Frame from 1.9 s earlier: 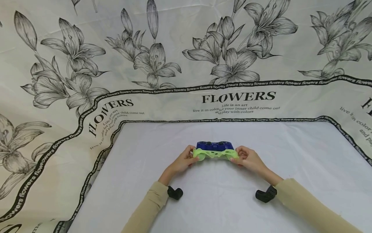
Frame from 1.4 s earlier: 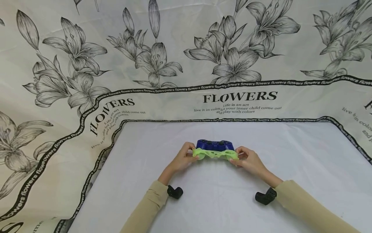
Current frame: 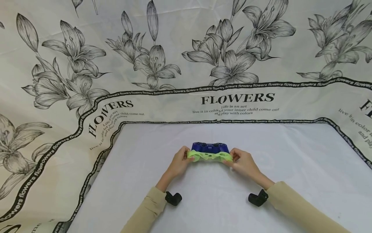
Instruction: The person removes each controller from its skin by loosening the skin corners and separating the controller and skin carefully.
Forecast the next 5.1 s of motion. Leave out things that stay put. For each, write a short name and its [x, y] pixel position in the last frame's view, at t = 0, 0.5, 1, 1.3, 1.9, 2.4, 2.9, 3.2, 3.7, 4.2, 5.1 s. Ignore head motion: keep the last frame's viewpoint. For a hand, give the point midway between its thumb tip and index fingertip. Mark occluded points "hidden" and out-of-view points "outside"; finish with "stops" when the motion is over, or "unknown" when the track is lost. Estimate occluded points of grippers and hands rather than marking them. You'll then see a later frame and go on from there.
blue game controller: [210, 148] [206, 149] [203, 145] stops
lime green silicone controller skin: [209, 157] [206, 162] [207, 162] [208, 161] [211, 161] [214, 163] [218, 160] [219, 157] [219, 156] [220, 155] [221, 158]
left hand: [198, 155] [197, 160] [200, 160] [202, 160] [205, 158] [206, 159] [211, 156] stops
right hand: [232, 160] [227, 165] [225, 161] [225, 158] [229, 158] [233, 161] [235, 156] [236, 154] [236, 154] [238, 152] [242, 152]

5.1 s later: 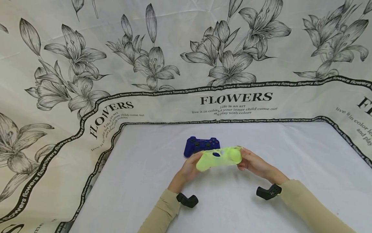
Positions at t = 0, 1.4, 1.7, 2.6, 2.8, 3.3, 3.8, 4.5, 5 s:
left hand: [210, 153] [214, 157] [212, 156] [216, 152] [216, 152] [213, 152] [213, 154] [214, 163] [210, 156]
right hand: [241, 151] [238, 157] [236, 155] [239, 163] [237, 160] [240, 155] [241, 157] stops

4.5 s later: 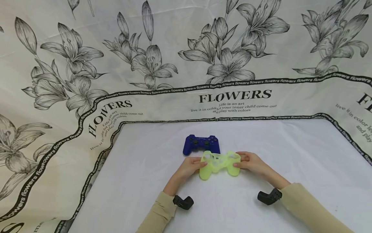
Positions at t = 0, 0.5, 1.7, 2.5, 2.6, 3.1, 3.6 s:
lime green silicone controller skin: [220, 162] [220, 160] [232, 155] [244, 148] [245, 148] [247, 146] [251, 148]
left hand: [213, 161] [209, 154] [220, 152] [231, 147] [232, 146] [234, 142] [238, 145]
right hand: [240, 158] [240, 158] [252, 149] [266, 144] [267, 143] [268, 141] [271, 144]

